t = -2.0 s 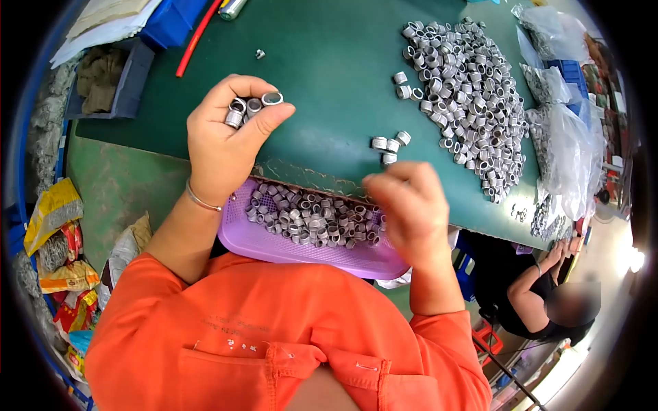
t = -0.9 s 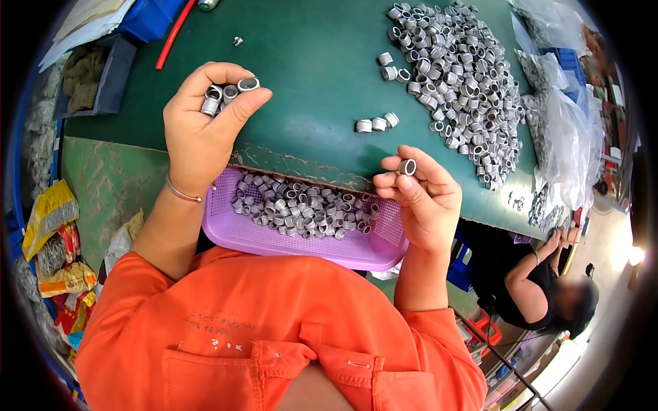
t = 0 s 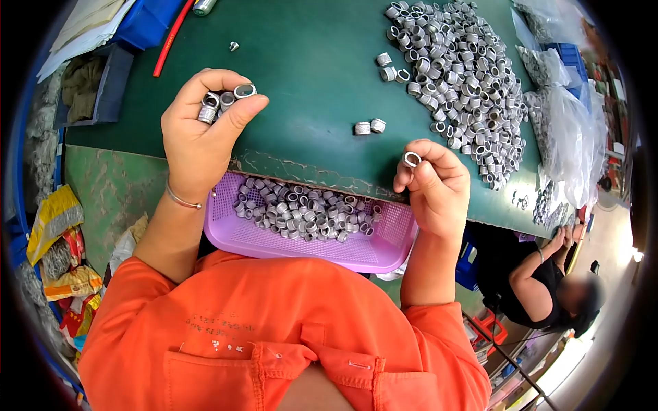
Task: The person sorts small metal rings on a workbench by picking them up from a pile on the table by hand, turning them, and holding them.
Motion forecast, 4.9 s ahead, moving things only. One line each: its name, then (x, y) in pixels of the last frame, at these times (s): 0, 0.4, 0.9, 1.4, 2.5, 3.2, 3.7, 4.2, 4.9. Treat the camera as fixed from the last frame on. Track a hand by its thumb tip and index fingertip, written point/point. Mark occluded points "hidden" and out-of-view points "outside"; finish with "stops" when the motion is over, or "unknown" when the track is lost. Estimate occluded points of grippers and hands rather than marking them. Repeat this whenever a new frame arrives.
small metal ring: (377, 125) (379, 127) (402, 167) (406, 191) hidden hidden hidden hidden hidden
small metal ring: (362, 128) (362, 128) (362, 128) (362, 128) (373, 135) hidden hidden hidden hidden
left hand: (261, 97)/(246, 86) (263, 99)/(249, 87) (262, 97)/(249, 82) (261, 95)/(248, 81) (266, 97)/(251, 85) (250, 94)/(250, 87) (351, 66)/(365, 69) (393, 68)/(413, 41) (271, 16)/(276, 7)
right hand: (415, 160)/(410, 145) (386, 141)/(388, 120) (399, 178)/(399, 154) (403, 196)/(407, 175) (377, 147)/(385, 128) (386, 89)/(383, 60) (408, 80)/(361, 46) (404, 29)/(378, 15) outside

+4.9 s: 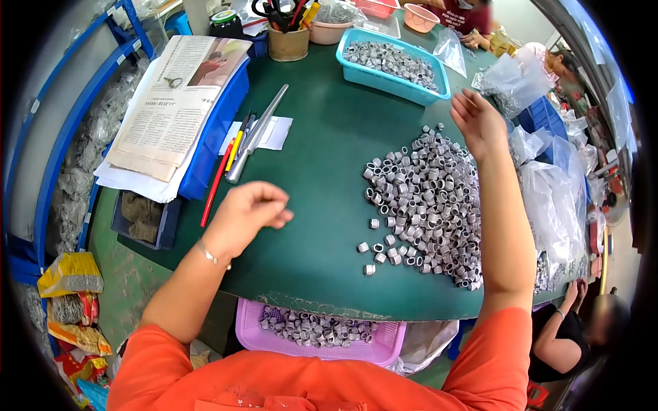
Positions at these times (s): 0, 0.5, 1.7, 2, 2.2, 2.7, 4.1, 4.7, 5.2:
small metal ring: hidden hidden (395, 282) (398, 292) (395, 304) (384, 318) hidden hidden hidden
small metal ring: hidden hidden hidden hidden hidden (348, 281) (348, 281) (350, 297) (350, 300)
small metal ring: hidden hidden hidden hidden (377, 282) (377, 282) (377, 282) (370, 303) (375, 311)
left hand: (280, 202)/(282, 193) (388, 98)/(389, 99) (374, 306)/(387, 293) (369, 291)/(380, 284) (361, 306)/(370, 300) (372, 325)/(378, 313) (339, 326)/(346, 319) (344, 302)/(349, 283) (343, 305)/(349, 284)
right hand: (475, 93)/(462, 92) (457, 249)/(450, 242) (399, 290)/(399, 280) (396, 299)/(408, 280) (396, 309)/(401, 290) (392, 317)/(382, 313) (367, 332)/(368, 323) (371, 308)/(371, 293) (375, 314)/(375, 303)

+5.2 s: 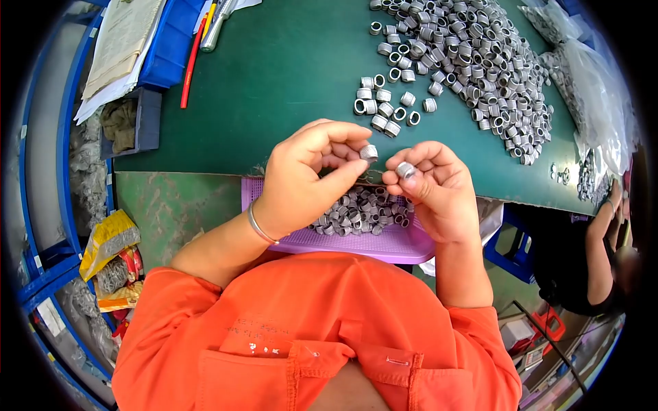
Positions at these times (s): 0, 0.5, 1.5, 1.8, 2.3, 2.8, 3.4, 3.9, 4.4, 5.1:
small metal ring: (392, 128) (397, 137) (354, 146) (356, 148) (352, 142) (349, 141) (345, 138) stops
small metal ring: (413, 118) (413, 118) (407, 151) hidden hidden hidden hidden hidden hidden hidden
small metal ring: (378, 122) (378, 122) (378, 122) (378, 122) (405, 149) hidden hidden hidden hidden hidden
small metal ring: (408, 99) (408, 99) (408, 99) (408, 99) (408, 99) (408, 99) (408, 99) (426, 120) hidden hidden
left hand: (360, 163)/(365, 129) (341, 145)/(345, 133) (352, 148)/(352, 125) (355, 148)/(352, 131) (351, 141)/(348, 126) (342, 139)/(347, 125) (337, 137)/(345, 124) stops
right hand: (407, 176)/(405, 158) (401, 143)/(400, 126) (411, 160)/(411, 150) (401, 150)/(392, 138) (409, 149)/(401, 133) (405, 124)/(401, 111) (415, 145)/(402, 141) (421, 117)/(417, 101) (392, 118)/(391, 100) (403, 133)/(387, 125)

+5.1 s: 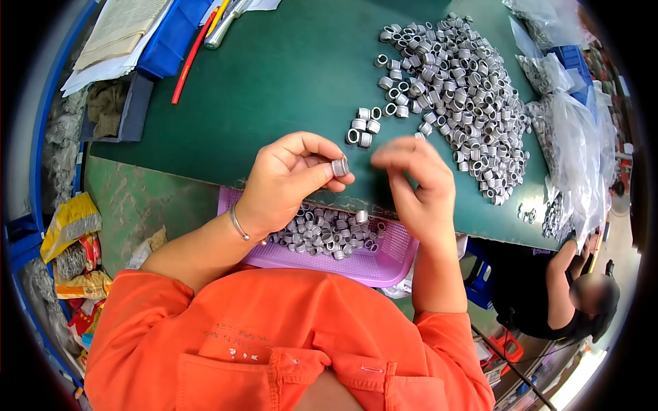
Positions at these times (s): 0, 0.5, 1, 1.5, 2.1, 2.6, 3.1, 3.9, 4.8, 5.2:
small metal ring: (339, 166) (338, 169) (338, 167) (338, 167) (338, 167) (338, 168) (324, 165) (301, 160) hidden hidden
small metal ring: (373, 126) (388, 183) (396, 169) (401, 178) hidden hidden hidden hidden hidden hidden
small metal ring: (425, 128) (425, 128) (425, 128) (425, 128) (425, 128) (425, 128) (421, 158) hidden hidden hidden
right hand: (392, 168)/(381, 160) (396, 178)/(393, 171) (398, 178)/(403, 172) (399, 190)/(431, 160) (421, 151)/(421, 136) (411, 191)/(406, 189) (430, 161)/(422, 141) (355, 140)/(353, 122) (410, 161)/(412, 147) (393, 165)/(391, 153)

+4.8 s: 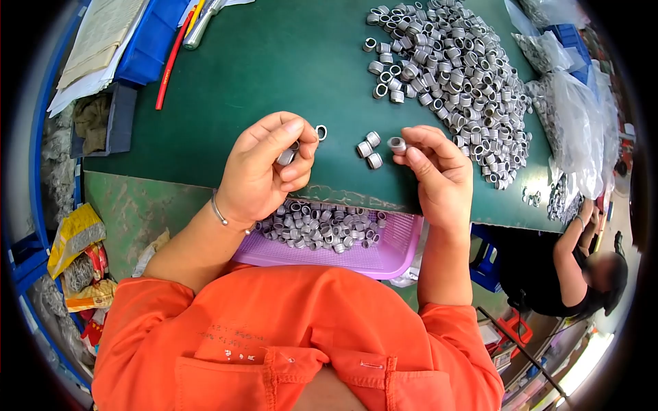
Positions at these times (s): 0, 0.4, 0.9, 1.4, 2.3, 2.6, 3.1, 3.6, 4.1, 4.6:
small metal ring: hidden hidden (285, 157) (284, 156) (284, 157) (281, 157) (283, 156) (283, 156) (273, 155) (271, 155)
small metal ring: (397, 145) (408, 151) (421, 158) (382, 209) hidden hidden hidden hidden hidden hidden
small metal ring: (364, 149) (364, 149) (364, 149) (364, 149) (364, 149) (374, 150) (386, 189) hidden hidden hidden
small metal ring: (372, 139) (372, 139) (372, 139) (372, 139) (372, 139) (372, 139) (372, 139) (377, 145) (358, 201) hidden
small metal ring: (321, 133) (321, 133) (321, 133) (321, 133) (321, 133) (321, 133) (321, 133) (321, 133) (321, 133) (354, 146)
right hand: (407, 150)/(408, 134) (389, 154)/(386, 142) (424, 158)/(421, 145) (399, 192)/(402, 191) (379, 188)/(374, 175) (378, 158)/(377, 142) (390, 188)/(389, 185) (373, 153)/(377, 134) (377, 194)/(370, 193) (352, 151)/(347, 127)

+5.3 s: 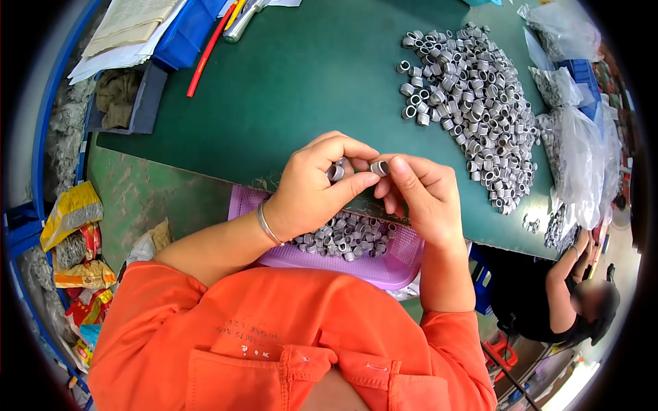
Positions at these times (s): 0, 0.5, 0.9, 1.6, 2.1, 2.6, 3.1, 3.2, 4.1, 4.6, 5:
small metal ring: hidden hidden hidden hidden (382, 190) (400, 192) (420, 194) (420, 196) hidden hidden hidden
small metal ring: hidden hidden hidden hidden (361, 155) (361, 155) (361, 155) (361, 155) (361, 155) (387, 183) hidden
left hand: (370, 175)/(370, 159) (363, 173)/(361, 157) (364, 172)/(363, 160) (348, 158)/(346, 143) (349, 157)/(346, 144) (345, 155)/(341, 142) unknown
right hand: (395, 159)/(374, 165) (416, 107)/(414, 82) (392, 164)/(403, 139) (422, 160)/(429, 139) (410, 180)/(414, 159) (388, 191)/(389, 180) (430, 196)/(423, 180) (427, 201)/(423, 184) (388, 193)/(376, 185) (379, 198)/(380, 172) (386, 209)/(389, 210)

